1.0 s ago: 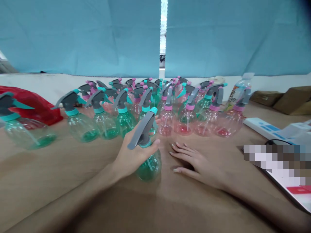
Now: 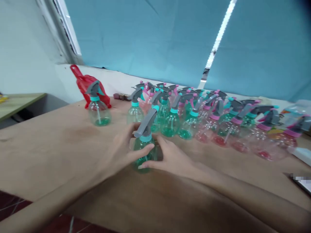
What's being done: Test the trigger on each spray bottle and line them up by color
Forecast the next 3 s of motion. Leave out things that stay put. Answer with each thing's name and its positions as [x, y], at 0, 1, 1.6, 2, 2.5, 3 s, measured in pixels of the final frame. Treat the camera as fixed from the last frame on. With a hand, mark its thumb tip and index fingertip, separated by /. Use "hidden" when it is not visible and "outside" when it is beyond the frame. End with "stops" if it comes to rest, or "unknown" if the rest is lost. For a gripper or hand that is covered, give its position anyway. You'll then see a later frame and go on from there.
green spray bottle with grey head: [146, 144] [114, 116] [116, 113] [116, 113] [116, 109] [116, 109]
green spray bottle with grey head: [135, 111] [134, 115] [135, 114] [134, 115] [132, 126] [169, 165]
left hand: [152, 144]/[147, 128] [117, 111]/[115, 105] [118, 108]/[117, 104] [116, 108]/[114, 101] [119, 122]/[116, 115] [186, 149]/[178, 131]
right hand: [140, 167]/[146, 135] [127, 114]/[136, 102] [129, 112]/[137, 102] [127, 114]/[135, 104] [128, 127]/[131, 116] [168, 178]/[169, 160]

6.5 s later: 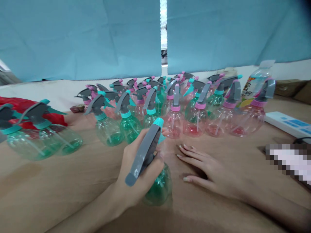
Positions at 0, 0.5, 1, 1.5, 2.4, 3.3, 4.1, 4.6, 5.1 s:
left hand: [160, 152]/[165, 136] [158, 156]/[165, 145] [158, 157]/[163, 141] [158, 156]/[161, 143] [160, 154]/[162, 139] [158, 157]/[162, 148] [160, 153]/[164, 136] stops

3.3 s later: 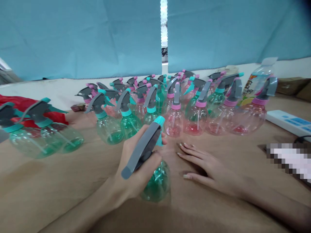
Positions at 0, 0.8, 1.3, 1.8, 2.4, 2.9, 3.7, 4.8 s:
left hand: [158, 154]/[162, 146] [160, 150]/[164, 134] [159, 150]/[164, 135] [159, 148]/[163, 134] [158, 153]/[157, 149] [160, 153]/[163, 141] [161, 147]/[164, 133] [158, 151]/[156, 154]

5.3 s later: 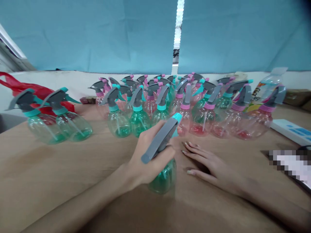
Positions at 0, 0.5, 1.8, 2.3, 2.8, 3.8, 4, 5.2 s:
green spray bottle with grey head: [162, 160] [157, 162] [79, 141] [90, 127] [94, 124] [93, 119] stops
green spray bottle with grey head: [117, 116] [117, 116] [117, 116] [117, 121] [117, 121] [108, 159] [115, 189] [154, 160]
left hand: [172, 145]/[172, 143] [165, 149]/[172, 139] [77, 134]/[77, 130] [90, 121]/[90, 117] [93, 117]/[92, 112] [109, 158]/[102, 128] [128, 163]/[126, 139] [160, 145]/[163, 141]
right hand: [190, 172]/[183, 151] [171, 188]/[166, 157] [103, 139]/[111, 129] [108, 124]/[123, 109] [108, 125]/[120, 119] [105, 168]/[118, 153] [102, 219]/[122, 178] [188, 186]/[179, 155]

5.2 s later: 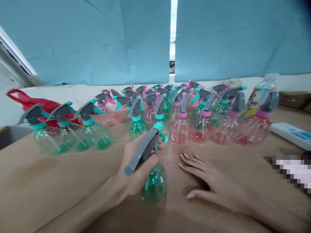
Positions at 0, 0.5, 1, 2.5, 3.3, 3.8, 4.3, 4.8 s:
green spray bottle with grey head: [152, 170] [151, 169] [157, 165] [160, 159] [158, 161] [159, 158] stops
left hand: [157, 155]/[160, 151] [158, 150]/[163, 136] [161, 152]/[168, 136] [165, 148]/[170, 138] [165, 148]/[167, 146] [164, 146]/[170, 132] [164, 146]/[172, 131] [165, 146]/[172, 131]
right hand: [190, 198]/[179, 164] [190, 191]/[180, 165] stops

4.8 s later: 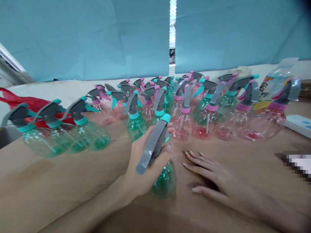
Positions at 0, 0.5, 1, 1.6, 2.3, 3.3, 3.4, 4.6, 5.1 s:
left hand: [167, 148]/[175, 130] [169, 147]/[175, 130] [166, 153]/[168, 146] [170, 147]/[172, 126] [171, 156]/[173, 126] [169, 155]/[175, 132] [169, 156]/[174, 134] [169, 154]/[175, 128] [171, 151]/[175, 127]

